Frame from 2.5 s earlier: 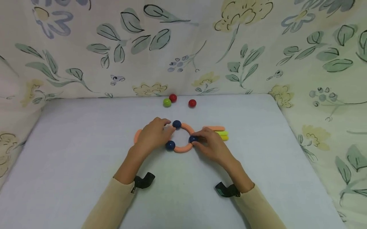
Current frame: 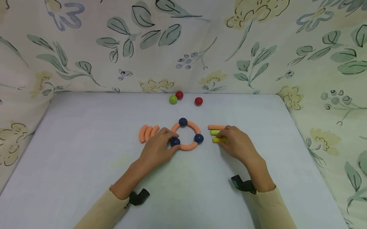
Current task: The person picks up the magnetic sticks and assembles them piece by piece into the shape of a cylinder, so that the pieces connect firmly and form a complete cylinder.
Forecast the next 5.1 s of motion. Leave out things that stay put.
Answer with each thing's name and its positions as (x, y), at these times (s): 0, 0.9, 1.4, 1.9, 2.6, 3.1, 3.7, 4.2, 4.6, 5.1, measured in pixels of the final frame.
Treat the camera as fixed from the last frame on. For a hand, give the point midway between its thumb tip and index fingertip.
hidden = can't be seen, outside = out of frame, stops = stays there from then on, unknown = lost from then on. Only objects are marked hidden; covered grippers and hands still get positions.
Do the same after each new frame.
yellow straight magnetic stick: (220, 140) (205, 129) (178, 132) (177, 134) stops
right hand: (218, 142) (204, 132) (179, 132) (177, 135) (175, 137) (192, 132) (212, 133) (217, 135) stops

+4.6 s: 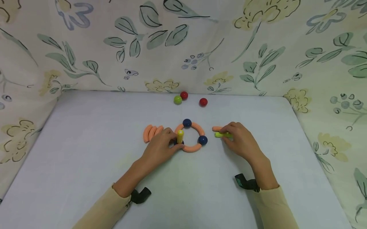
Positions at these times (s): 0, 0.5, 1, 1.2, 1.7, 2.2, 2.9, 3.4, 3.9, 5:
lime-green straight magnetic stick: (224, 135) (226, 136) (223, 139) (223, 138) (219, 138) (212, 128) (193, 112) (189, 115) stops
right hand: (222, 136) (224, 138) (219, 139) (219, 140) (216, 137) (209, 128) (191, 111) (188, 114) stops

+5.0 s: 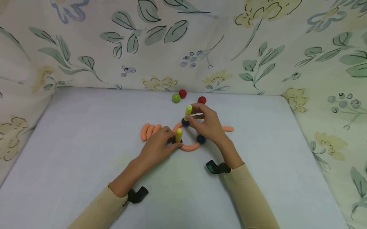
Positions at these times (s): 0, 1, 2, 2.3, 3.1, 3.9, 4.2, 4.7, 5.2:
peach straight magnetic stick: (226, 128) (226, 128) (218, 129) (214, 128) (212, 127) (207, 132) stops
right hand: (187, 113) (214, 121) (214, 129) (211, 128) (209, 127) (205, 131) stops

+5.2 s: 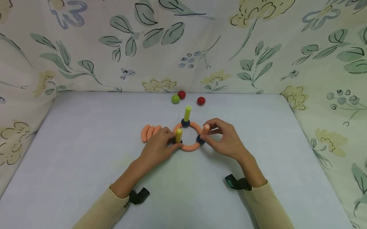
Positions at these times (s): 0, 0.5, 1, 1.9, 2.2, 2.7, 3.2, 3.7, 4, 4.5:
red magnetic ball: (201, 101) (201, 101) (201, 101) (201, 101) (201, 101) (202, 105) (201, 104) (198, 101) (192, 103) (189, 105)
right hand: (202, 133) (209, 115) (203, 107) (201, 102) (200, 104) (201, 105) (200, 105) (197, 102) (191, 105) (189, 106)

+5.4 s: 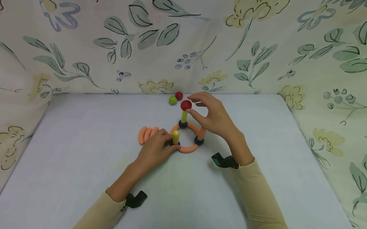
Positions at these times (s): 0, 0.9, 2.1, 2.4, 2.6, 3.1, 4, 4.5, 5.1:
red magnetic ball: (179, 96) (179, 96) (179, 97) (185, 99) (189, 101) (201, 109) (205, 108) (201, 107) (178, 129)
right hand: (188, 106) (192, 102) (178, 98) (183, 101) (187, 103) (200, 110) (204, 108) (199, 109) (176, 132)

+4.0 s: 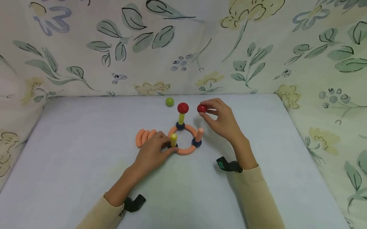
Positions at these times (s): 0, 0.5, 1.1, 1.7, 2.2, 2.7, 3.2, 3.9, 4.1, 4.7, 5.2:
red magnetic ball: (202, 109) (197, 109) (175, 131) stops
left hand: (175, 149) (175, 149) (175, 150) (175, 150) (175, 149) (175, 149) (175, 149) (167, 143) (163, 138) (149, 125) (140, 130)
right hand: (201, 110) (196, 112) (173, 135) (177, 135) (209, 123) (196, 143) stops

